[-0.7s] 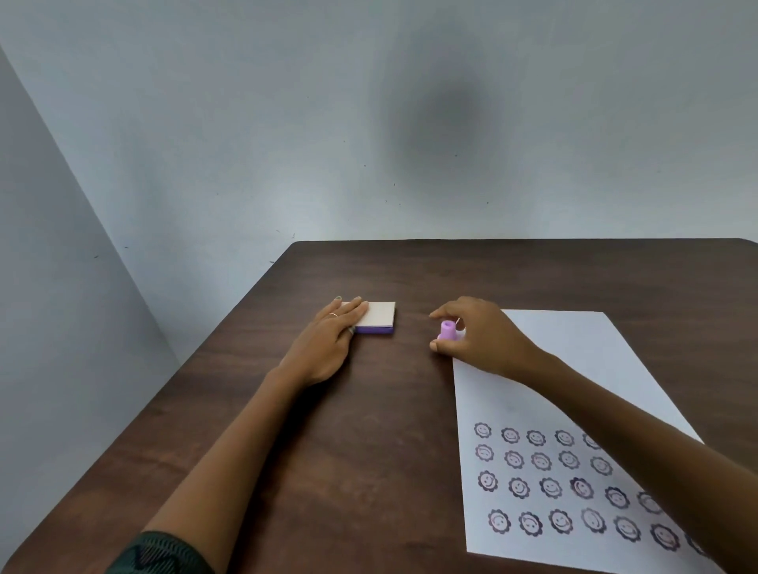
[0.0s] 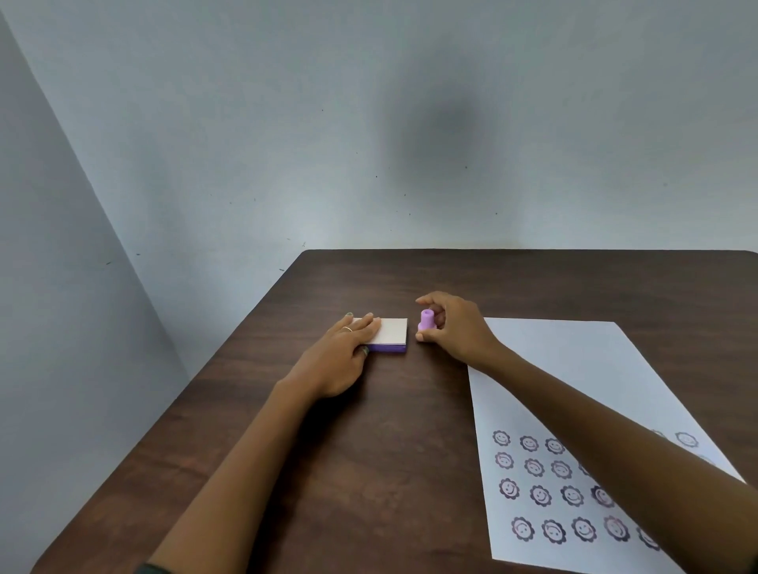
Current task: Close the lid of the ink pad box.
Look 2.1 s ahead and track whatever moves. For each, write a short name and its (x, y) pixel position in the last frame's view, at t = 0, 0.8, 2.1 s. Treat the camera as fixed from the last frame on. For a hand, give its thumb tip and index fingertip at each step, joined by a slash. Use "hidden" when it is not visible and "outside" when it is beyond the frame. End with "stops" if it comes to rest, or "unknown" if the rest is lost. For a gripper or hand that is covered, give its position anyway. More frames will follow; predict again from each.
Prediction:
left hand: (364, 343)/(379, 311) (410, 351)/(399, 305) (412, 355)/(394, 316)
right hand: (415, 334)/(418, 299) (450, 323)/(458, 293) (460, 358)/(482, 329)

